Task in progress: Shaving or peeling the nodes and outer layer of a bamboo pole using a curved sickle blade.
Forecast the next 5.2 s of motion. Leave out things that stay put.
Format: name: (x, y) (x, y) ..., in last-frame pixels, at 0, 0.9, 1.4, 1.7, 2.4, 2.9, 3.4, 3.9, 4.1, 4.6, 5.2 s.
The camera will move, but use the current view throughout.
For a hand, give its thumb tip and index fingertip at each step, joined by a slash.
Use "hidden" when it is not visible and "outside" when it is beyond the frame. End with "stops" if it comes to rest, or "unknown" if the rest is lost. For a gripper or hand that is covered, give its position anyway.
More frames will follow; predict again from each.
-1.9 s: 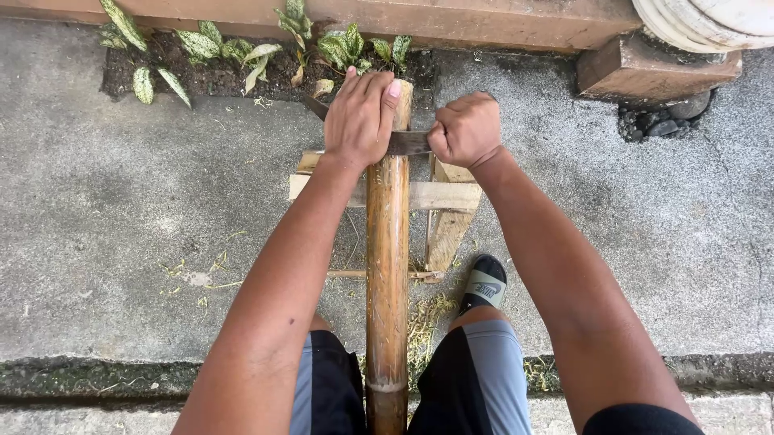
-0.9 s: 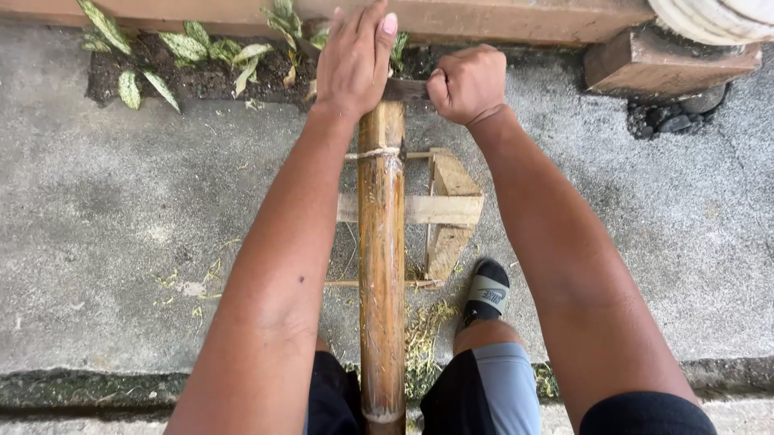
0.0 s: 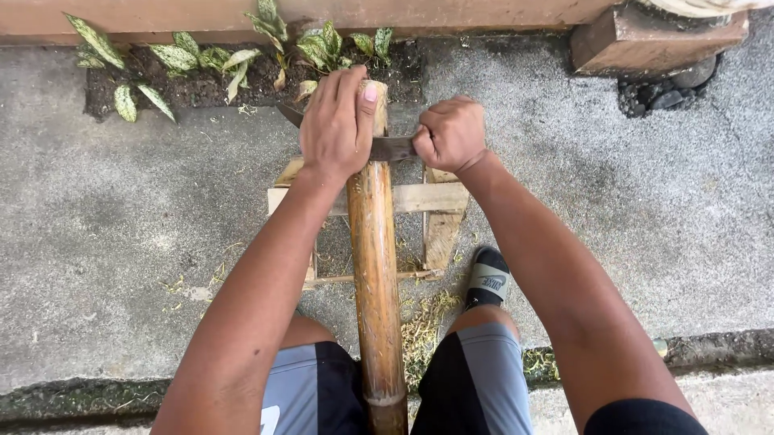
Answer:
curved sickle blade: (385, 149) (381, 119) (378, 82) (381, 104) (381, 147) (381, 112) (382, 84) (385, 143) (381, 144) (383, 144) (382, 122)
left hand: (367, 89)/(359, 69) (365, 54)/(362, 42) (362, 20)/(356, 23) (369, 34)/(363, 32) (360, 83)/(355, 69) (366, 37)/(360, 37) (365, 8)/(355, 25) (371, 77)/(363, 62) (364, 77)/(355, 65) (368, 75)/(355, 63) (374, 49)/(362, 59)
right hand: (421, 129)/(433, 135) (419, 99)/(427, 106) (419, 64)/(427, 73) (422, 87)/(430, 100) (426, 127)/(434, 137) (426, 96)/(431, 107) (433, 72)/(434, 84) (417, 125)/(433, 138) (410, 121)/(430, 142) (426, 127)/(434, 139) (428, 108)/(433, 119)

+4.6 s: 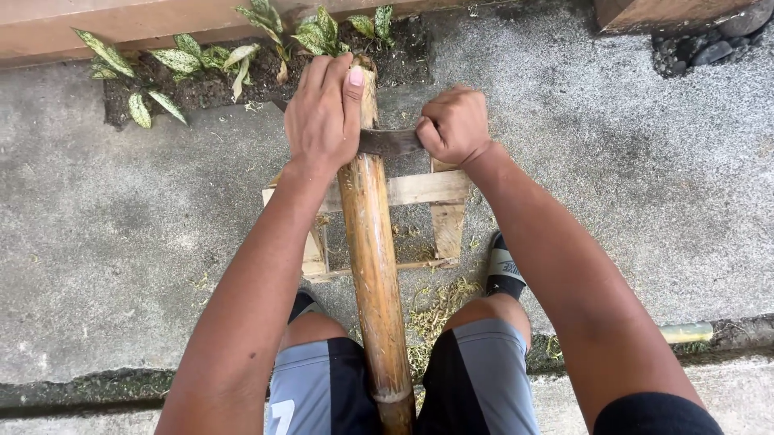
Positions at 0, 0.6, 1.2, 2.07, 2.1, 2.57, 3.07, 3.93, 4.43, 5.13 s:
curved sickle blade: (380, 143) (379, 118) (376, 81) (375, 143) (374, 143) (374, 140) (377, 140) (374, 105) (374, 82) (378, 138)
left hand: (354, 74)/(343, 58) (357, 44)/(350, 53) (353, 18)/(347, 44) (344, 73)/(339, 61) (345, 73)/(340, 60) (349, 70)/(345, 64) (353, 68)/(349, 67) (350, 29)/(344, 53) unknown
right hand: (425, 120)/(437, 131) (428, 96)/(436, 106) (429, 68)/(433, 81) (421, 124)/(431, 131) (422, 123)/(430, 131) (422, 119)/(429, 130) (424, 119)/(432, 128) (422, 84)/(431, 95) (425, 68)/(430, 83) (422, 119)/(426, 124)

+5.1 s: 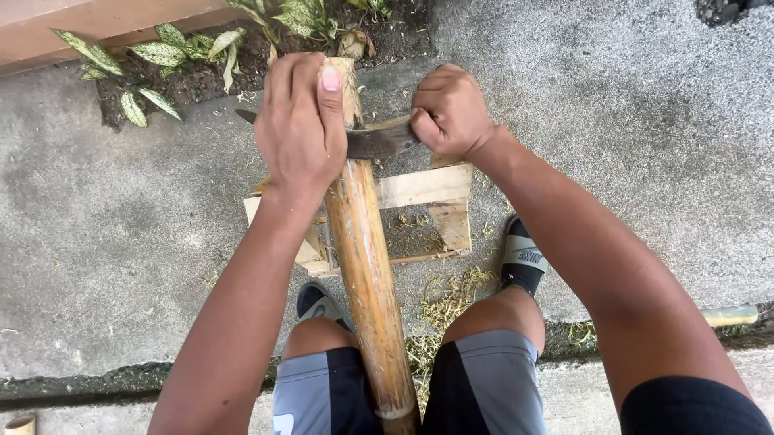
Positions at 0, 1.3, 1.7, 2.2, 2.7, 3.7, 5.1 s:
curved sickle blade: (369, 144) (372, 143) (367, 108) (364, 65) (369, 145) (365, 145) (365, 98)
left hand: (326, 77)/(319, 61) (329, 71)/(322, 52) (324, 26)/(318, 4) outside/(317, 13) (336, 85)/(318, 61) (321, 76)/(312, 52) (327, 14)/(319, 45)
right hand: (420, 114)/(426, 117) (422, 108)/(430, 116) (417, 79)/(423, 87) (417, 47)/(424, 57) (414, 113)/(417, 121) (414, 112)/(415, 118) (413, 72)/(418, 80)

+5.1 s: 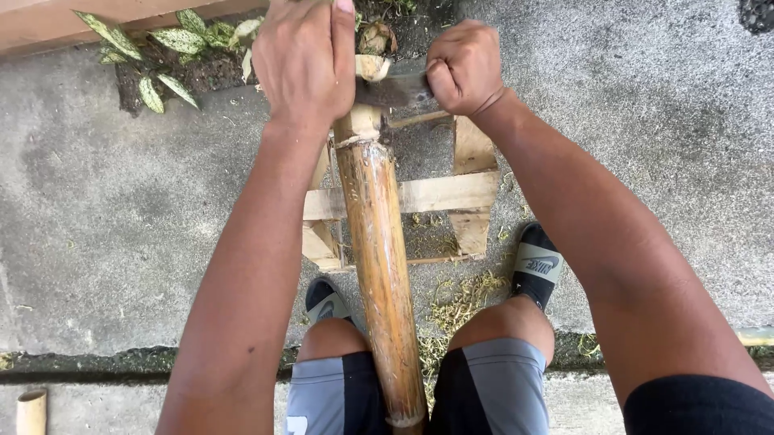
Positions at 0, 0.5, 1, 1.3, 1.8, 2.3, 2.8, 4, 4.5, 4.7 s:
curved sickle blade: (381, 93) (377, 67) (388, 149) (387, 149) (382, 145) (382, 143) (383, 143) (376, 63) (389, 151) (387, 152)
right hand: (436, 62)/(440, 71) (437, 44)/(440, 56) (440, 118)/(447, 124) (441, 116)/(442, 123) (438, 118)/(440, 124) (436, 111)/(437, 119) (435, 111)/(438, 116) (439, 49)/(439, 62) (437, 118)/(439, 130) (434, 122)/(436, 131)

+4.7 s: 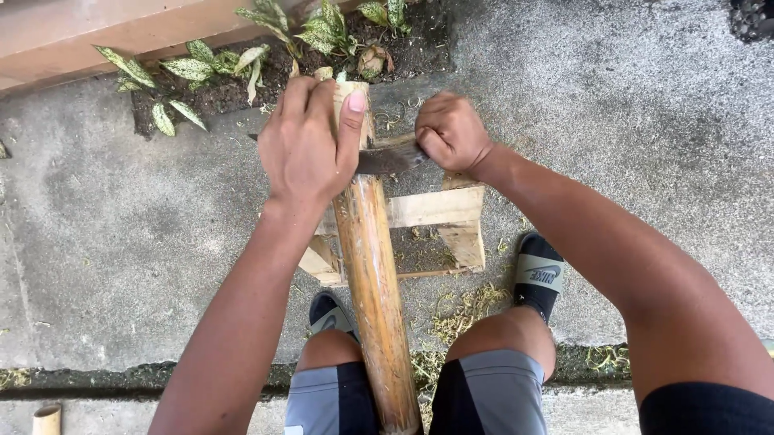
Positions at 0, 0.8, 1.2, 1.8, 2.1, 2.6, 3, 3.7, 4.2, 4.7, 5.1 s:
curved sickle blade: (380, 161) (377, 156) (377, 156) (376, 128) (377, 121) (358, 83) (371, 162) (365, 168) (365, 162) (364, 139) (358, 97)
left hand: (356, 98)/(330, 86) (355, 83)/(331, 79) (357, 83)/(333, 80) (355, 50)/(336, 78) (358, 38)/(342, 62) outside/(317, 24) (359, 89)/(327, 91) (344, 92)/(323, 91) (343, 86)/(329, 93) (339, 66)/(320, 98) (334, 10)/(313, 54)
right hand: (426, 132)/(429, 140) (424, 129)/(424, 137) (425, 129)/(426, 135) (422, 104)/(422, 109) (424, 96)/(423, 103) (413, 65)/(413, 77) (423, 128)/(424, 139) (413, 135)/(414, 146) (415, 132)/(416, 140) (414, 105)/(420, 115) (419, 74)/(422, 83)

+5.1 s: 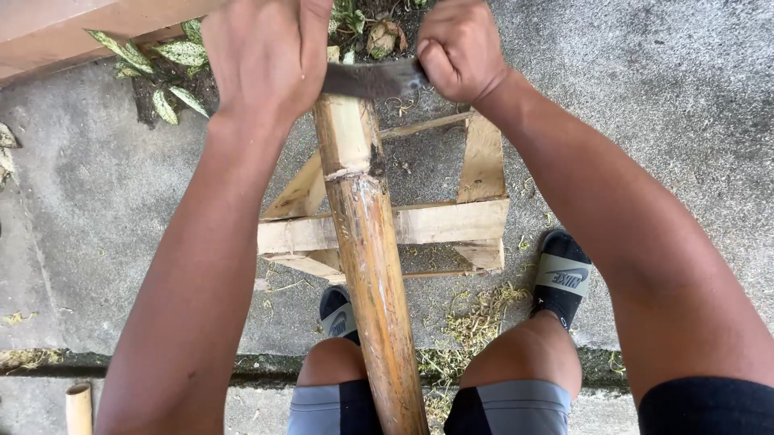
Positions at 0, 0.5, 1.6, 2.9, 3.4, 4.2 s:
curved sickle blade: (362, 81) (383, 173) (380, 166) (373, 121) (383, 174) (381, 166)
left hand: outside/(305, 32) (367, 104)/(331, 86) (364, 76)/(344, 85) unknown
right hand: (433, 48)/(437, 58) (429, 127)/(449, 144) (427, 123)/(443, 136) (430, 87)/(443, 105) (423, 130)/(434, 140) (422, 123)/(437, 135)

